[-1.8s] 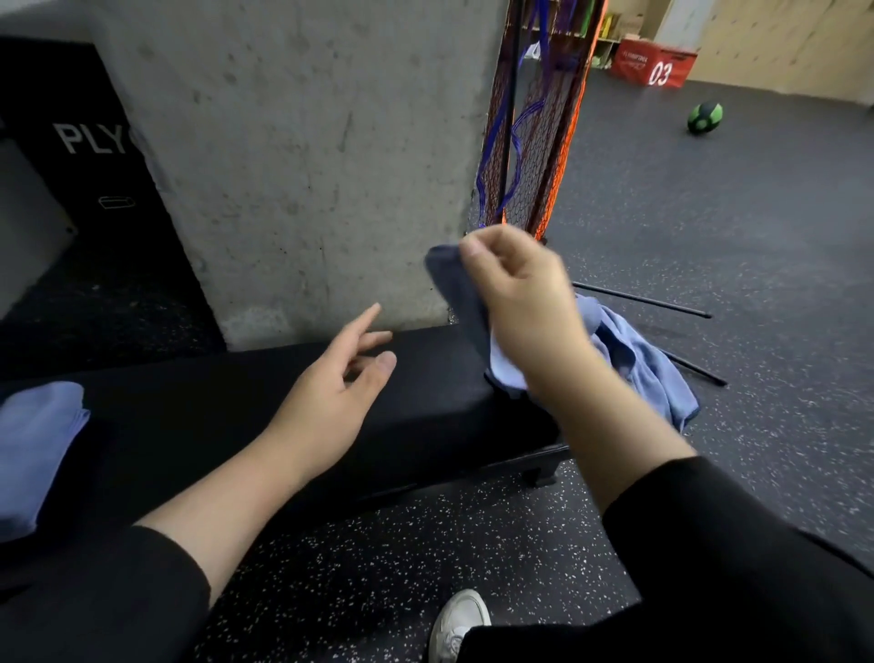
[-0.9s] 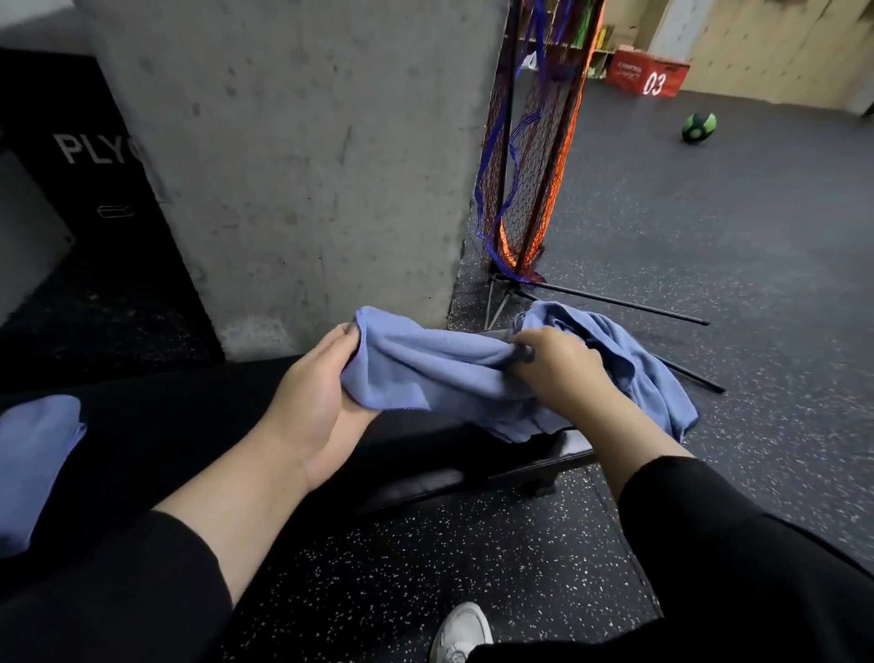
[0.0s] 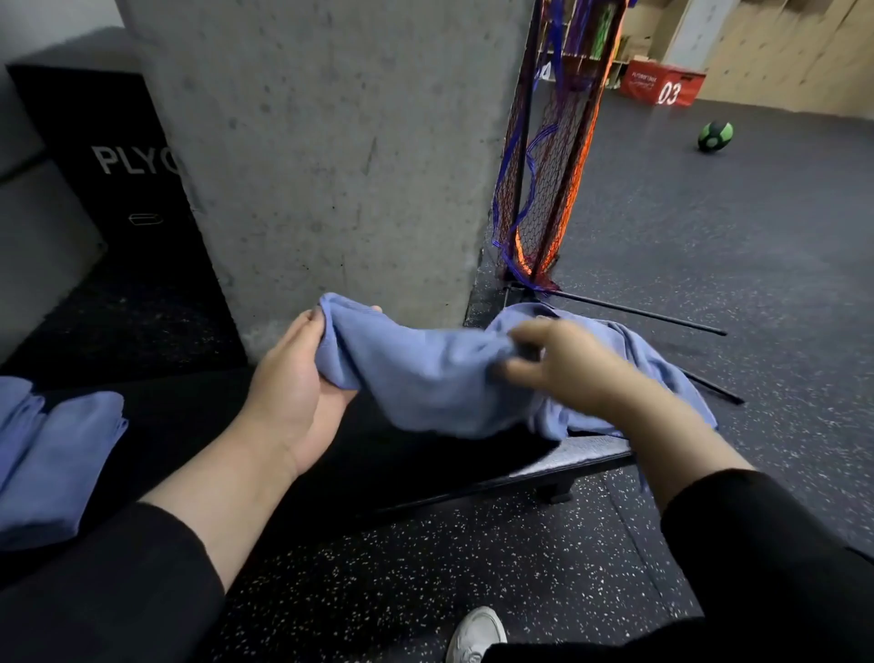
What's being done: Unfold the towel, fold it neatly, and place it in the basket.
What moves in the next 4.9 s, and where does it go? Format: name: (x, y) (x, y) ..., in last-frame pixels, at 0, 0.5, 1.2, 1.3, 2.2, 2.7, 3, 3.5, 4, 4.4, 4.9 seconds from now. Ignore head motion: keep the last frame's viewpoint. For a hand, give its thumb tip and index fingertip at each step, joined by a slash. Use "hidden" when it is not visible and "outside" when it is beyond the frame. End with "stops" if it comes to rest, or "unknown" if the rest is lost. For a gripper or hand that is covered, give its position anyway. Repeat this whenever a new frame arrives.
blue microfiber towel: (437, 376) (363, 388) (314, 416) (313, 420) (301, 342) (281, 337) (277, 345) (242, 322) (175, 318) (241, 404) (275, 414)
crumpled blue towel: (628, 369) (602, 377) (582, 374) (586, 376) (582, 377) (574, 383) (569, 388) (559, 390) (548, 385) (530, 387) (530, 387)
left hand: (326, 307)/(370, 311) (214, 283)/(235, 297) (179, 296)/(223, 304) (193, 296)/(229, 307) (203, 286)/(236, 292) (184, 264)/(227, 276) (195, 273)/(231, 280) (121, 248)/(175, 258) (12, 249)/(81, 254) (149, 320)/(179, 339) (248, 390)/(250, 385)
right hand: (496, 362)/(505, 357) (488, 386)/(487, 385) (496, 368)/(485, 319) (501, 377)/(495, 344) (541, 372)/(535, 355) (540, 377)/(539, 358) (436, 414)/(430, 396) (425, 381)/(430, 367) (408, 392)/(436, 377) (381, 397)/(391, 381) (363, 373)/(373, 375)

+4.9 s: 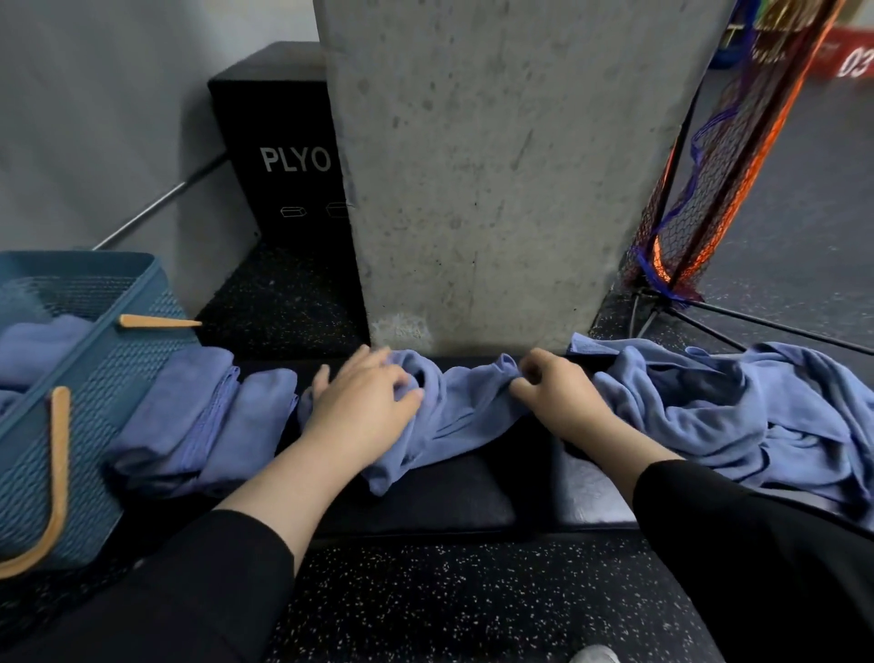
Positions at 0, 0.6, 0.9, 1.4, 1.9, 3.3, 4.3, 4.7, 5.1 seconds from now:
blue microfiber towel: (430, 410) (461, 439) (469, 424) (462, 384) (447, 306) (444, 450) (446, 452) (441, 449) (441, 440)
left hand: (412, 385)/(410, 379) (462, 399)/(497, 350) (474, 381)/(471, 392) (349, 342)/(355, 357) outside (398, 443)/(397, 432) (376, 393)/(366, 415) (347, 359)/(369, 364) (345, 360)/(359, 331)
right hand: (515, 379)/(527, 382) (523, 380)/(518, 375) (535, 364)/(527, 355) (644, 282)/(616, 283) outside (504, 438)/(507, 433) (519, 432)/(534, 439) (512, 381)/(522, 396) (501, 368)/(497, 360)

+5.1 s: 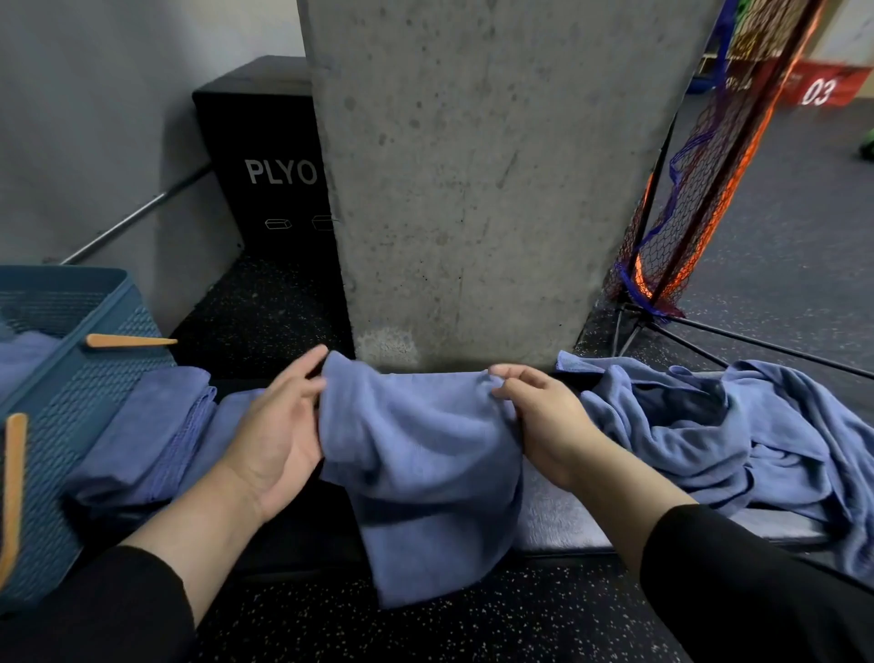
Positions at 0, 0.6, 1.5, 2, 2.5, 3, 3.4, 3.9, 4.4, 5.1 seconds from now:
blue microfiber towel: (426, 465) (435, 465) (424, 461) (425, 454) (423, 455) (425, 469) (415, 476) (409, 528) (409, 480) (426, 501)
left hand: (327, 382)/(342, 351) (364, 440)/(373, 382) (334, 443)/(347, 386) (339, 469)/(356, 424) (397, 592)/(388, 520) (338, 544)/(357, 540) (289, 538)/(292, 553) (302, 538)/(313, 524) (307, 407)/(300, 431) (336, 461)/(314, 486)
right hand: (488, 389)/(484, 381) (504, 401)/(499, 377) (518, 393)/(515, 370) (454, 589)/(461, 532) (491, 499)/(497, 500) (530, 530)/(535, 529) (534, 481)/(525, 489) (519, 483)/(523, 511) (486, 395)/(497, 418) (514, 446)/(526, 471)

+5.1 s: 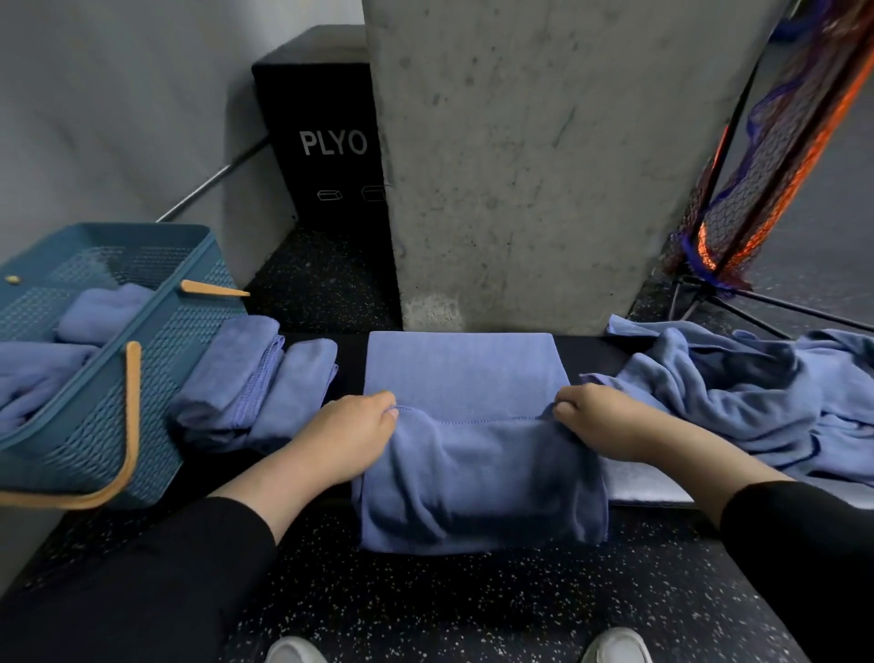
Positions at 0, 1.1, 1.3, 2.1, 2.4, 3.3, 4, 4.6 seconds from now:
blue microfiber towel: (475, 444) (472, 433) (475, 434) (474, 435) (476, 439) (482, 437) (483, 414) (484, 392)
left hand: (392, 404)/(373, 424) (391, 367)/(380, 384) (392, 394)/(377, 411) (393, 385)/(377, 402) (376, 351)/(369, 375) (391, 351)/(389, 352) (376, 319)/(377, 327) (298, 261)/(298, 266)
right hand: (562, 399)/(574, 423) (546, 370)/(558, 393) (553, 384)/(575, 404) (538, 374)/(554, 395) (543, 343)/(555, 367) (540, 352)/(544, 351) (568, 325)/(568, 325) (649, 250)/(638, 233)

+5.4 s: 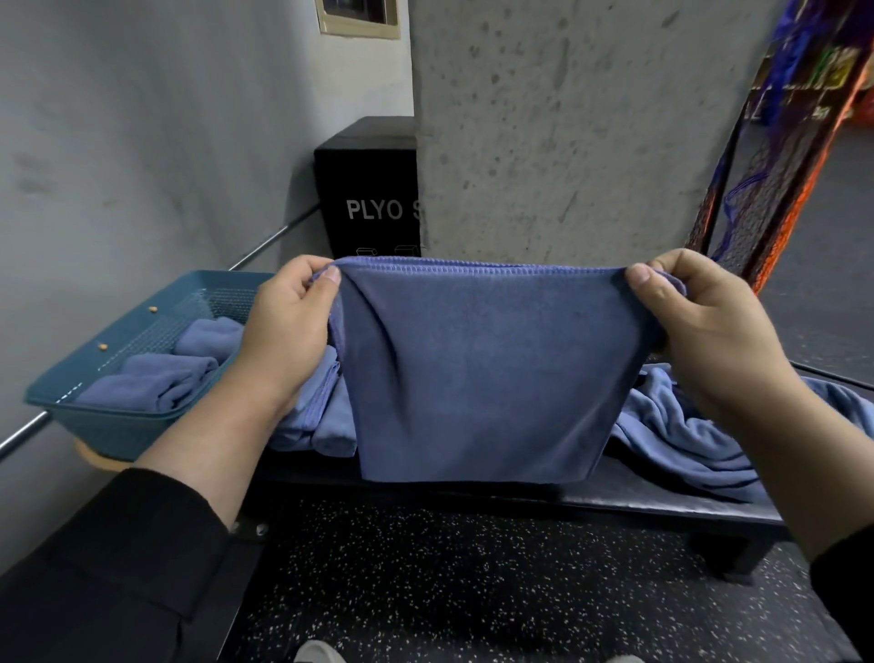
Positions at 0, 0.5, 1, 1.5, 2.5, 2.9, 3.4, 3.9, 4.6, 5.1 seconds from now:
blue microfiber towel: (485, 372) (493, 407) (495, 442) (489, 435) (487, 425) (501, 480) (486, 470) (493, 472) (493, 435) (499, 433)
left hand: (332, 268)/(347, 278) (402, 288)/(398, 280) (512, 446)/(509, 411) (504, 441)/(499, 407) (396, 473)/(394, 483) (399, 459)/(396, 467) (383, 443)/(392, 438) (412, 442)/(405, 444) (443, 448)/(442, 429) (453, 491)/(460, 450)
right hand: (630, 267)/(643, 300) (570, 276)/(586, 293) (597, 429)/(583, 407) (566, 466)/(568, 454) (599, 468)/(586, 475) (591, 430)/(589, 447) (535, 402)/(538, 395) (542, 421)/(539, 418) (514, 432)/(530, 424) (517, 431)/(518, 421)

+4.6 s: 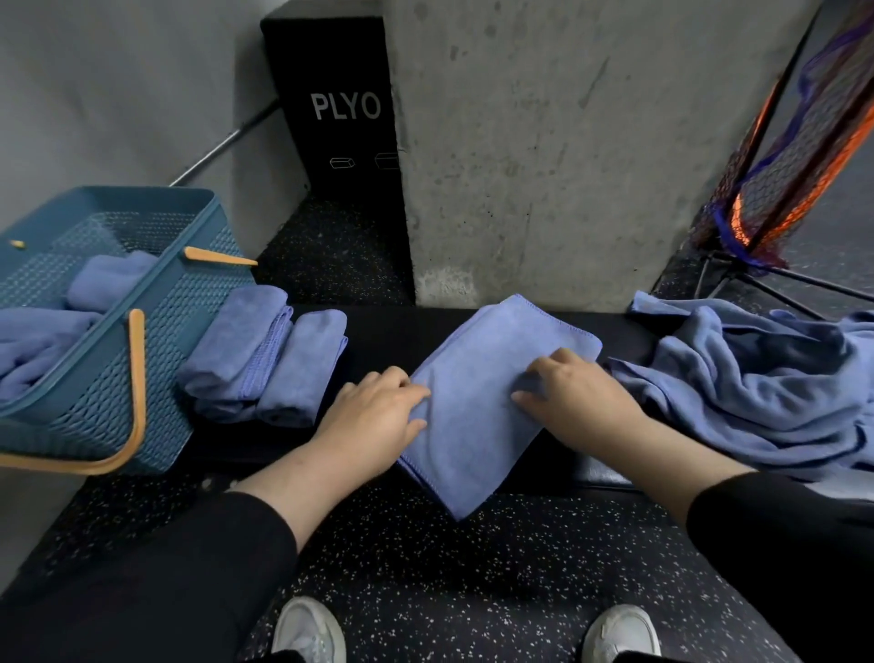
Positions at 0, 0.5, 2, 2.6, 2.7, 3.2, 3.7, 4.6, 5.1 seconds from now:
blue microfiber towel: (489, 396) (496, 395) (505, 435) (500, 413) (500, 415) (502, 417) (502, 415) (498, 405) (485, 424)
left hand: (425, 416)/(425, 390) (437, 471)/(446, 417) (449, 407)/(437, 420) (491, 417)/(492, 372) (487, 422)/(486, 373) (475, 462)/(470, 406) (463, 434)/(451, 425) (484, 398)/(479, 362) (471, 429)/(454, 406)
right hand: (515, 393)/(536, 380) (520, 392)/(521, 379) (558, 392)/(588, 422) (503, 414)/(499, 377) (515, 430)/(512, 378) (541, 487)/(534, 434) (540, 451)/(544, 420) (513, 398)/(511, 364) (500, 431)/(492, 401)

